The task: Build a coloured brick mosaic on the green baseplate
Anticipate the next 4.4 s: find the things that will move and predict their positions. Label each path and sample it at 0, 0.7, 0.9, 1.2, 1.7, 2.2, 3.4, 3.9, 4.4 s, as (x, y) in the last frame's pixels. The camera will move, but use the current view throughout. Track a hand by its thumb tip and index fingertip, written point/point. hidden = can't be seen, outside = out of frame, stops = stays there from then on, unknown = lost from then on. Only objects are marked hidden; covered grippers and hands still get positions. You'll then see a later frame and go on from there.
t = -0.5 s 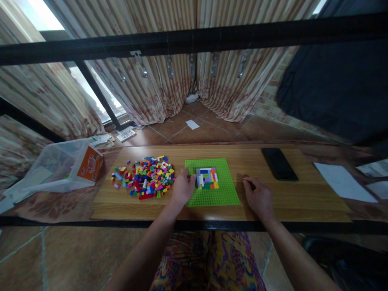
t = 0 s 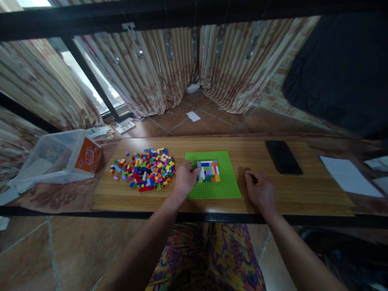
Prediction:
left hand: (199, 169)/(193, 164) (198, 180)/(196, 170) (198, 180)/(197, 170) (198, 181)/(197, 170) (162, 190)/(164, 184) (132, 190)/(135, 183) (198, 186)/(200, 182) (201, 184)/(203, 180) (201, 183)/(203, 179)

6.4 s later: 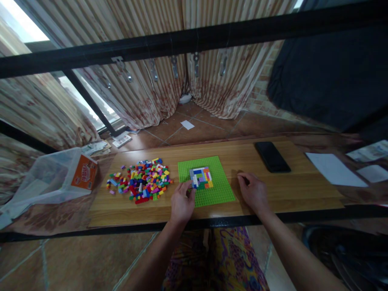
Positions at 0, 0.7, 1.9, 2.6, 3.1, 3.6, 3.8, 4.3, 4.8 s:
small orange brick: hidden hidden hidden hidden hidden (135, 173) (146, 179) (166, 188) (177, 195)
left hand: (192, 190)/(195, 183) (195, 183)/(189, 177) (191, 184)/(188, 179) (142, 172)/(143, 165) (142, 171)/(144, 167) (140, 172)/(140, 166) (146, 182)/(148, 174) (165, 191)/(167, 182) (176, 200)/(177, 191)

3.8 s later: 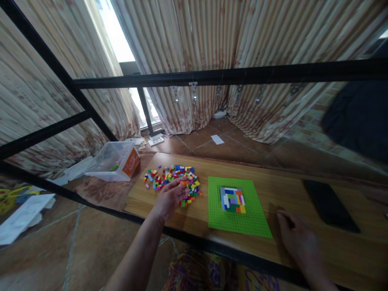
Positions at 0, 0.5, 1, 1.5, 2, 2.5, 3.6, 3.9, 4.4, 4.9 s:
small orange brick: (184, 184) (201, 198) (207, 208) hidden hidden hidden hidden hidden hidden hidden
white brick: hidden hidden hidden hidden (171, 192) (172, 190) (235, 203) (238, 204) stops
left hand: (184, 186)/(185, 179) (200, 200)/(201, 192) (206, 213)/(207, 204) (193, 209)/(199, 202) (174, 201)/(174, 193) (171, 193)/(171, 196) (232, 204)/(234, 205) (235, 204)/(236, 205) stops

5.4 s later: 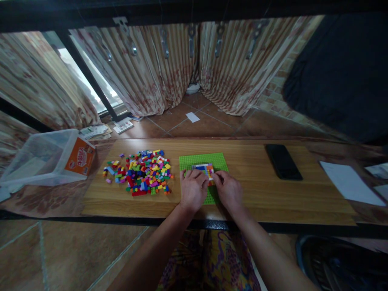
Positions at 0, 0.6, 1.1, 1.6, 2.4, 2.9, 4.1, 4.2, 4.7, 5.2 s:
long red brick: (139, 193) (139, 193) (139, 193) (139, 196) (139, 197) (207, 186) (209, 184) (208, 184) stops
left hand: (208, 179)/(209, 182) (209, 183)/(209, 184) (177, 211)/(182, 200) (134, 206)/(136, 199) (136, 203)/(138, 202) (202, 188)/(204, 189) (205, 181)/(204, 182) (205, 181)/(204, 182) (185, 184)/(189, 183) (151, 197)/(156, 193)
right hand: (213, 174)/(214, 177) (212, 174)/(213, 177) (219, 180)/(214, 181) (217, 185)/(216, 182) (221, 184)/(217, 180) (215, 190)/(209, 183) (214, 178)/(214, 182) (214, 178)/(214, 182) (210, 175)/(214, 183) (207, 178)/(213, 182)

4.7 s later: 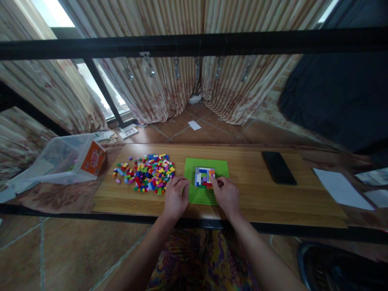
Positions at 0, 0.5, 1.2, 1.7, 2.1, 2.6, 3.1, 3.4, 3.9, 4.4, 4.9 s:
left hand: (188, 185)/(192, 185) (158, 196)/(162, 192) (165, 192)/(167, 187) (168, 183)/(170, 183) (184, 181)/(187, 181) (204, 179)/(205, 181) (204, 180)/(204, 181) (203, 180)/(200, 176) (194, 176)/(192, 173) (155, 202)/(158, 201) (143, 200)/(145, 195)

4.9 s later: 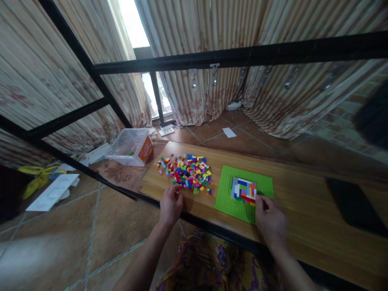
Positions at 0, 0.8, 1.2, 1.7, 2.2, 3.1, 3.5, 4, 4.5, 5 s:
long yellow brick: hidden hidden hidden hidden hidden hidden hidden hidden (176, 160) (223, 185)
left hand: (180, 193)/(182, 189) (176, 179)/(177, 179) (174, 180)/(175, 179) (172, 182)/(173, 182) (174, 182)/(174, 182) (166, 160)/(166, 155) (174, 165)/(177, 162) (178, 166)/(182, 161) (176, 165)/(178, 163) (220, 185)/(218, 184)

